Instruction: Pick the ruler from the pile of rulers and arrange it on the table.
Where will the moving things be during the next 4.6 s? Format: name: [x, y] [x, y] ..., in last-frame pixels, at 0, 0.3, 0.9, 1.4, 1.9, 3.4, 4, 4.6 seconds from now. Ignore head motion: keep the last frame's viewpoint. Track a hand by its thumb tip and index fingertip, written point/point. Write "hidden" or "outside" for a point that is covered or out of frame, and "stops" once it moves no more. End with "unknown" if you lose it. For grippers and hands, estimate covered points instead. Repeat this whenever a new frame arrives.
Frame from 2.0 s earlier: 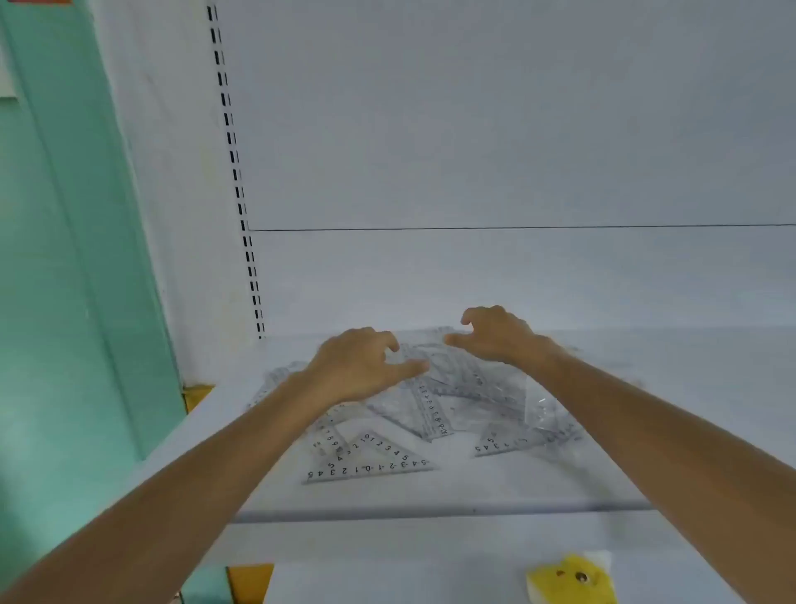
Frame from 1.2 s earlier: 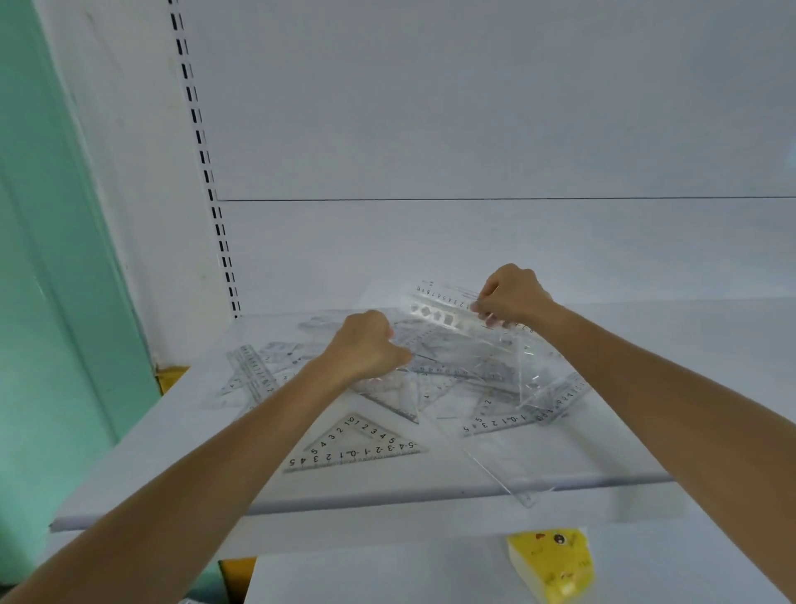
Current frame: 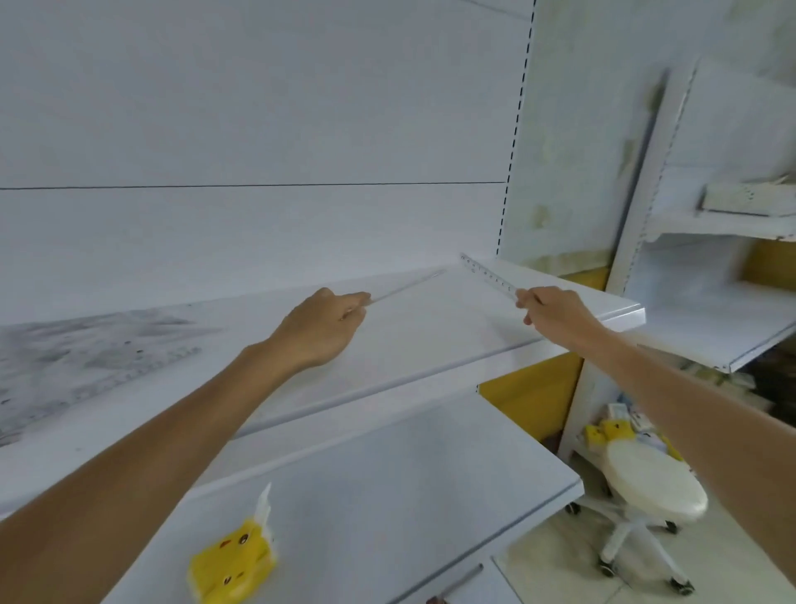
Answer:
clear straight stencil ruler: [491, 276] [525, 286] [511, 271] [508, 284] [545, 273] hidden hidden hidden
clear straight ruler: [404, 288] [447, 278] [466, 256] [486, 271] [511, 263] [517, 280] [508, 283] [508, 283]
left hand: [359, 302]/[371, 293] [424, 295]/[417, 279] [450, 273]/[441, 259] [480, 286]/[468, 274] [505, 276]/[491, 263] [497, 280]/[498, 280] [461, 284]/[456, 278] [43, 452]/[46, 429]
right hand: [521, 289]/[521, 310] [552, 296]/[554, 303] [531, 274]/[524, 265] [519, 278]/[507, 283] [555, 294]/[539, 295] [555, 292]/[540, 289] [528, 281]/[512, 272] [187, 317]/[161, 290]

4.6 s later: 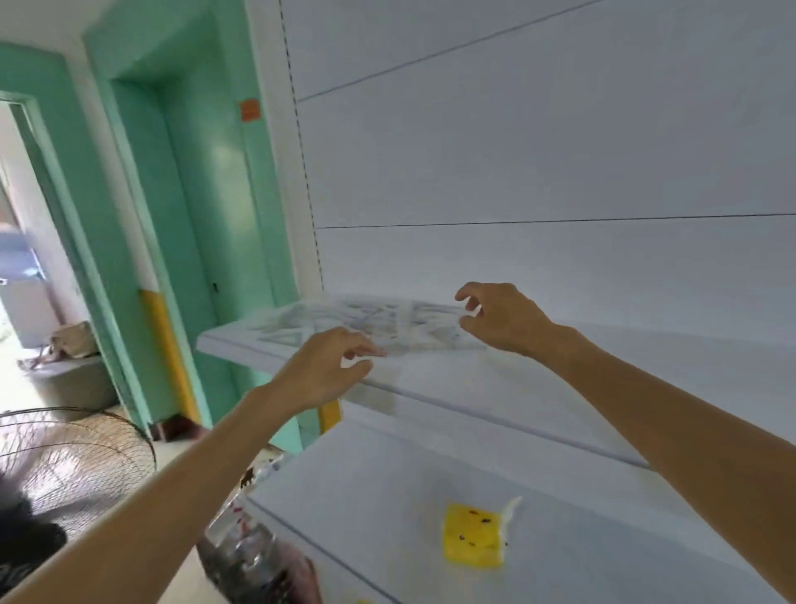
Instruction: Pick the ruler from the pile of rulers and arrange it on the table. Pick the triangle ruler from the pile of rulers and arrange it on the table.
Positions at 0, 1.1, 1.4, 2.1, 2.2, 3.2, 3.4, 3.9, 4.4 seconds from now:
clear narrow triangle ruler: hidden hidden hidden [357, 294] [357, 289] [581, 329] [731, 359] [779, 375] [739, 384]
clear narrow numbered triangle ruler: hidden hidden hidden [291, 304] [292, 298] [502, 272] [630, 305] [692, 341] [683, 338]
left hand: [369, 361]/[376, 352] [314, 314]/[316, 311] [331, 317]/[336, 310] [309, 312]/[315, 311] [310, 306]/[320, 303] [509, 284]/[523, 286] [614, 314]/[635, 307] [672, 364]/[657, 324] [666, 360]/[643, 338]
right hand: [458, 317]/[454, 295] [375, 297]/[366, 299] [349, 315]/[369, 313] [373, 297]/[371, 303] [371, 292]/[375, 293] [582, 338]/[600, 324] [739, 370]/[756, 343] [794, 378]/[795, 360] [783, 385]/[751, 385]

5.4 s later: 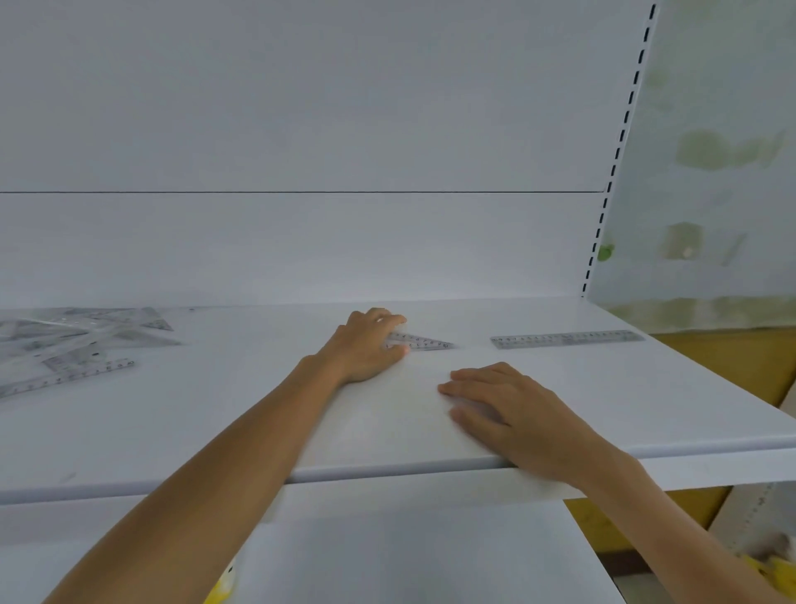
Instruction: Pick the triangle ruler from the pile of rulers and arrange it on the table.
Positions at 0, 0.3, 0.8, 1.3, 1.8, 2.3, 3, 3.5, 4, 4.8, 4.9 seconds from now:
clear wide triangle ruler with bold numbers: outside outside outside outside outside outside outside outside outside [218, 339] [238, 336]
clear narrow triangle ruler: hidden hidden hidden hidden hidden outside outside outside [32, 355] [388, 319] [401, 317]
left hand: [408, 344]/[403, 315] [385, 340]/[377, 321] [379, 332]/[370, 318] [69, 363]/[81, 353] outside outside outside outside outside [220, 357]/[217, 314] [237, 354]/[230, 315]
right hand: [449, 405]/[430, 379] [448, 405]/[430, 378] [449, 386]/[437, 374] [176, 303]/[174, 283] outside outside outside outside outside/[7, 353] [370, 324]/[381, 311] [387, 323]/[397, 307]

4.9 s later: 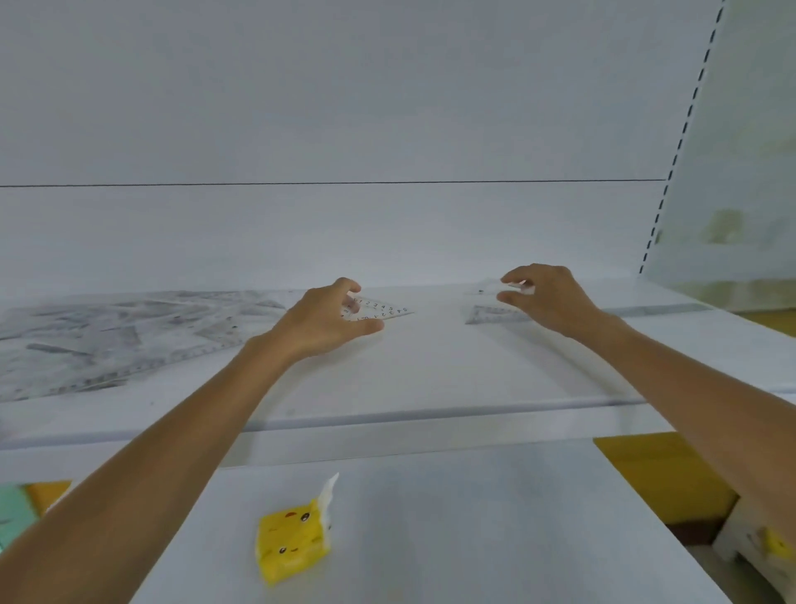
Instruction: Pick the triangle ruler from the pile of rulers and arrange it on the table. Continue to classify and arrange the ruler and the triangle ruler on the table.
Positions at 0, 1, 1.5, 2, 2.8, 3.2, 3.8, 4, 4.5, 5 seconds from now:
clear wide triangle ruler with bold numbers: [371, 308] [397, 307] [409, 307] [409, 322] [403, 322] stops
clear narrow triangle ruler: [496, 293] [484, 321] [499, 315] stops
clear straight ruler: hidden hidden hidden hidden hidden hidden [158, 324] [142, 319] [79, 309] [188, 292]
clear straight numbered ruler: hidden hidden hidden hidden hidden hidden hidden outside outside [40, 300]
left hand: [381, 320]/[360, 290] [398, 311]/[388, 304] [418, 314]/[403, 298] [409, 323]/[407, 311] [155, 328]/[166, 322] outside outside outside outside [13, 323]/[22, 300]
right hand: [498, 295]/[502, 282] [482, 326]/[473, 313] [484, 355]/[470, 344] [484, 356]/[469, 344] [271, 288]/[257, 251] [194, 288]/[175, 255] [175, 326]/[163, 320] [146, 309]/[160, 317] [102, 295]/[100, 293] [206, 300]/[215, 277]

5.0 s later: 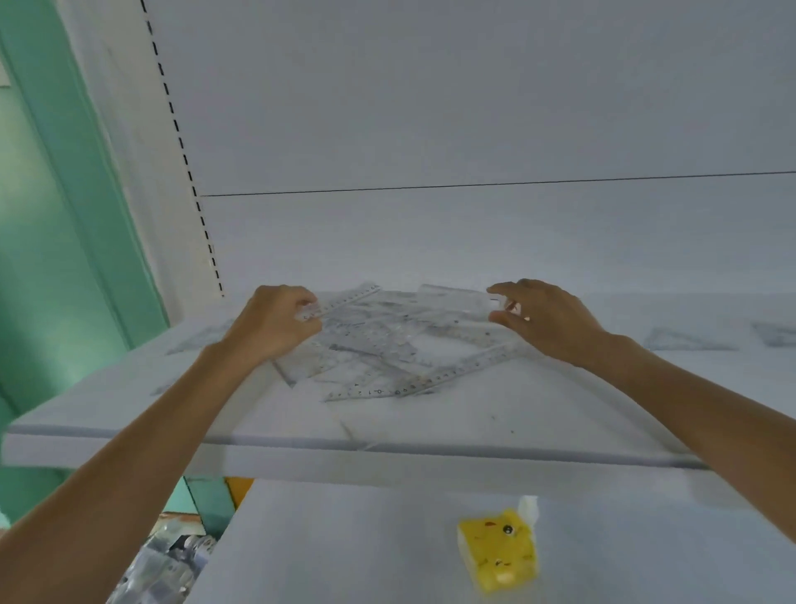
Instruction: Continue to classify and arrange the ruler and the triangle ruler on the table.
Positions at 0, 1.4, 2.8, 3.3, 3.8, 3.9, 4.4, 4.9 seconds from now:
clear straight ruler: [463, 298] outside hidden hidden hidden hidden hidden hidden
clear straight numbered ruler: [338, 300] outside outside outside stops
left hand: [318, 321]/[317, 299] outside outside outside outside [744, 322]/[723, 314] [383, 415]/[378, 391] [278, 390]/[276, 369]
right hand: [489, 307]/[485, 283] outside outside outside outside outside [525, 346]/[507, 307] [420, 328]/[411, 300]

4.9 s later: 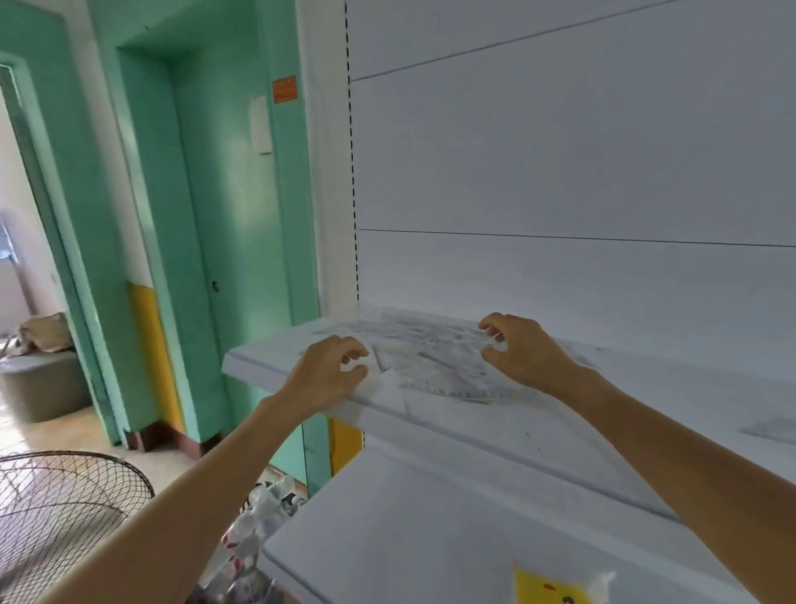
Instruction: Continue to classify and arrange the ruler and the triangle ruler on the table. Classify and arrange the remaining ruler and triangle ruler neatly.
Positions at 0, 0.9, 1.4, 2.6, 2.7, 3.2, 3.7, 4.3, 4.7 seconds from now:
clear wide numbered triangle ruler: hidden [343, 347] [343, 334] [675, 400] [721, 409] outside outside outside outside
clear narrow triangle ruler: hidden [432, 330] [435, 322] outside outside outside outside outside outside
left hand: [363, 365]/[366, 351] [345, 349]/[337, 340] [326, 341]/[348, 325] [683, 431]/[672, 375] [733, 443]/[708, 381] outside/[781, 395] [794, 433]/[769, 389] [795, 404]/[786, 378] outside
right hand: [479, 347]/[479, 325] [441, 336]/[449, 348] [464, 325]/[465, 329] outside outside outside outside outside outside

